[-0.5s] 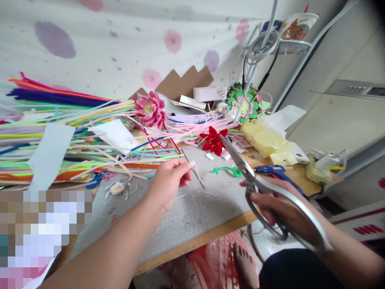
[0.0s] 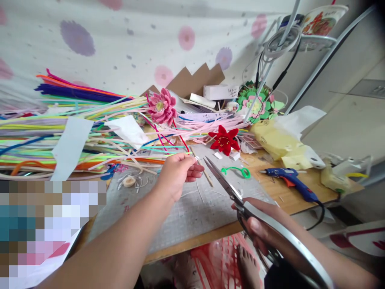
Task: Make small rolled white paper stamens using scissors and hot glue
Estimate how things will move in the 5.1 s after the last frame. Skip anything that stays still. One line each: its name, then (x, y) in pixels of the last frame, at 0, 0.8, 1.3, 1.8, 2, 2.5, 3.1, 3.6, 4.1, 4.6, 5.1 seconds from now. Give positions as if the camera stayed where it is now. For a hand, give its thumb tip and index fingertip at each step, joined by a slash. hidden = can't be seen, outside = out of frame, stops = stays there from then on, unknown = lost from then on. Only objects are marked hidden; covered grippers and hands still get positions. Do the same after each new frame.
large silver scissors: (245, 209) (241, 209) (240, 209) (239, 208) (239, 207) (235, 206) (220, 209) (248, 189) (265, 177) (255, 175) (259, 179)
narrow white paper strip: (196, 160) (197, 162) (197, 162) (197, 164) (197, 164) (192, 162) (130, 170) hidden hidden hidden (93, 182)
white stamen with rolled paper tip: (199, 161) (199, 163) (199, 162) hidden hidden hidden (135, 176) (120, 179) (126, 175) (120, 174) (118, 174)
left hand: (198, 159)/(197, 164) (199, 163)/(199, 166) (199, 162)/(199, 166) (201, 164)/(200, 168) (201, 164)/(200, 168) (193, 164)/(191, 167) (136, 169)/(133, 173) (112, 181)/(112, 187) (111, 180)/(125, 175) (92, 196)/(122, 177) (78, 205)/(117, 181)
right hand: (244, 227)/(241, 226) (238, 224)/(237, 225) (236, 223)/(237, 226) (235, 218)/(237, 223) (234, 219)/(235, 224) (230, 222)/(232, 227) (220, 223)/(213, 211) unknown

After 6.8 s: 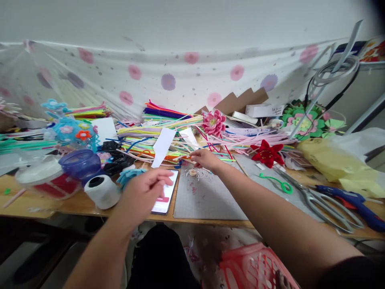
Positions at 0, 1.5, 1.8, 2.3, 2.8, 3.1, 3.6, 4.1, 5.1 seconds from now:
blue hot glue gun: (349, 199) (349, 199) (349, 199) (349, 199) (349, 199) (349, 199) (349, 199) (347, 193) (316, 194)
narrow white paper strip: hidden (247, 169) (245, 176) (250, 176) (258, 171) (261, 172) (259, 175) (259, 171) (263, 176)
thin white stamen stem: (261, 194) (261, 194) (261, 190) (261, 184) (260, 176) hidden hidden hidden hidden
left hand: (165, 184)/(171, 175) (256, 165)/(252, 166) (252, 169)/(251, 173) (259, 173)/(260, 178) (266, 169)/(264, 172) (267, 174)/(263, 178) (264, 176)/(262, 181) (265, 171)/(262, 181) (262, 178)/(262, 185)
right hand: (189, 158)/(188, 157) (347, 219)/(324, 238) (268, 192)/(267, 194) (266, 183)/(268, 187) (264, 176)/(265, 179) (266, 173)/(266, 173) (302, 183)/(298, 185) (356, 203)/(360, 206) (301, 198)/(304, 199)

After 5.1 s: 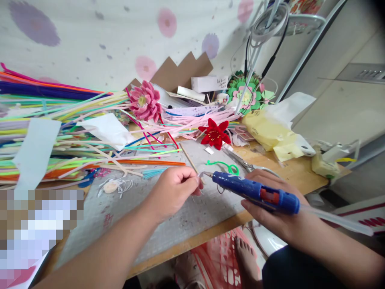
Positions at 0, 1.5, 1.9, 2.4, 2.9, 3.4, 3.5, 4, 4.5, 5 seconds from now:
blue hot glue gun: (259, 193) (255, 196) (296, 159) (289, 166) (285, 167) stops
narrow white paper strip: (200, 177) (200, 176) (200, 173) (194, 171) (192, 175) (194, 168) (195, 168) (199, 171) (202, 178) (205, 189)
thin white stamen stem: hidden hidden hidden (212, 182) (207, 182) (205, 165) (205, 166) (205, 173) (205, 186) (209, 198)
left hand: (199, 180)/(198, 192) (201, 181)/(200, 193) (202, 177)/(203, 190) (201, 170)/(201, 180) (200, 170)/(198, 184) (199, 169)/(198, 180) (200, 171)/(199, 182) (202, 176)/(200, 187) (202, 183)/(201, 194) (205, 194)/(202, 206)
right hand: (243, 200)/(246, 201) (245, 201)/(243, 205) (283, 166)/(286, 168) (289, 161)/(295, 164) (202, 187)/(203, 177) (212, 173)/(214, 180) (210, 173)/(211, 181) (208, 178)/(209, 186) (209, 179)/(206, 175) (207, 178)/(210, 184)

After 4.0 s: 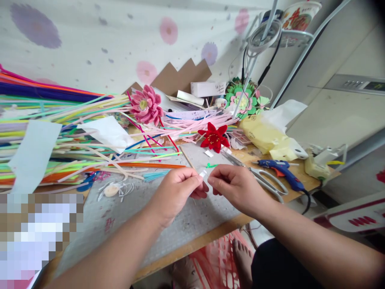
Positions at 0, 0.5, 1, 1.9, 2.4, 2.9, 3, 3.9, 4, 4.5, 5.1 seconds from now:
narrow white paper strip: (202, 174) (205, 181) (208, 191) (210, 192) (209, 192) (208, 194) (209, 194) (211, 191) stops
thin white stamen stem: (207, 176) (208, 188) (212, 200) (214, 203) (214, 201) (215, 199) (215, 198) (217, 195) (216, 196) (217, 200) (217, 204)
left hand: (204, 179)/(203, 190) (205, 186)/(204, 196) (208, 196)/(205, 208) (209, 199)/(208, 213) (210, 197)/(211, 210) (211, 202)/(208, 211) (211, 202)/(207, 210) (212, 197)/(211, 210) stops
right hand: (210, 180)/(211, 188) (212, 181)/(208, 177) (210, 181)/(212, 187) (214, 190)/(214, 195) (212, 193)/(211, 194) (210, 192)/(211, 196) (211, 192)/(211, 196) (216, 186)/(212, 192) (214, 189)/(212, 193) (211, 191)/(212, 193) (215, 184)/(214, 191)

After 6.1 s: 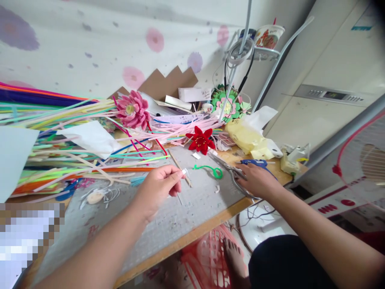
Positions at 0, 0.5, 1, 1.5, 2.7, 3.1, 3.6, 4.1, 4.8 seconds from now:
large silver scissors: (233, 172) (250, 170) (215, 210) (211, 208) (230, 182) (222, 176) (232, 176) stops
narrow white paper strip: (183, 172) (180, 171) (171, 168) (170, 169) (170, 166) (182, 175) (183, 180) stops
thin white stamen stem: hidden hidden hidden hidden (172, 174) (181, 186) (182, 190) (188, 180) (188, 183)
left hand: (185, 172)/(183, 180) (183, 170)/(179, 178) (174, 166)/(171, 173) (174, 167)/(171, 174) (172, 163)/(169, 168) (182, 172)/(179, 177) (187, 176)/(183, 182) (192, 179)/(185, 184) (192, 182)/(184, 188)
right hand: (239, 178)/(236, 168) (247, 178)/(244, 169) (216, 220)/(209, 220) (208, 218)/(205, 216) (228, 191)/(227, 182) (221, 179)/(214, 172) (188, 183)/(188, 183) (192, 180)/(190, 184) (191, 185)/(191, 186)

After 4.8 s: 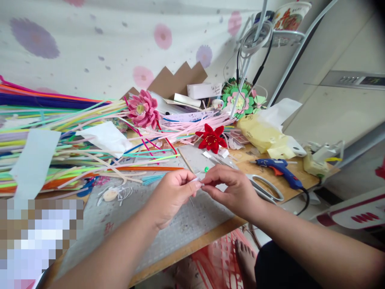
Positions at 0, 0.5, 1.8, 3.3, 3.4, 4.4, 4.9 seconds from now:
large silver scissors: (250, 177) (250, 177) (250, 177) (250, 177) (241, 183) (246, 203) (249, 206)
narrow white paper strip: (195, 181) (195, 183) (194, 183) (194, 181) (193, 179) (185, 172) (184, 177)
thin white stamen stem: (200, 184) (199, 185) (202, 186) (203, 186) (201, 184) (191, 176) (192, 182)
left hand: (204, 183)/(196, 190) (202, 187)/(196, 191) (202, 184)/(196, 191) (204, 184)/(196, 189) (203, 182)/(194, 187) (194, 178)/(185, 179) (192, 185)/(186, 184)
right hand: (203, 186)/(203, 188) (205, 187)/(202, 190) (201, 187)/(206, 193) (212, 179)/(211, 189) (234, 178)/(231, 180) (247, 221)/(235, 195) (253, 219)/(240, 192)

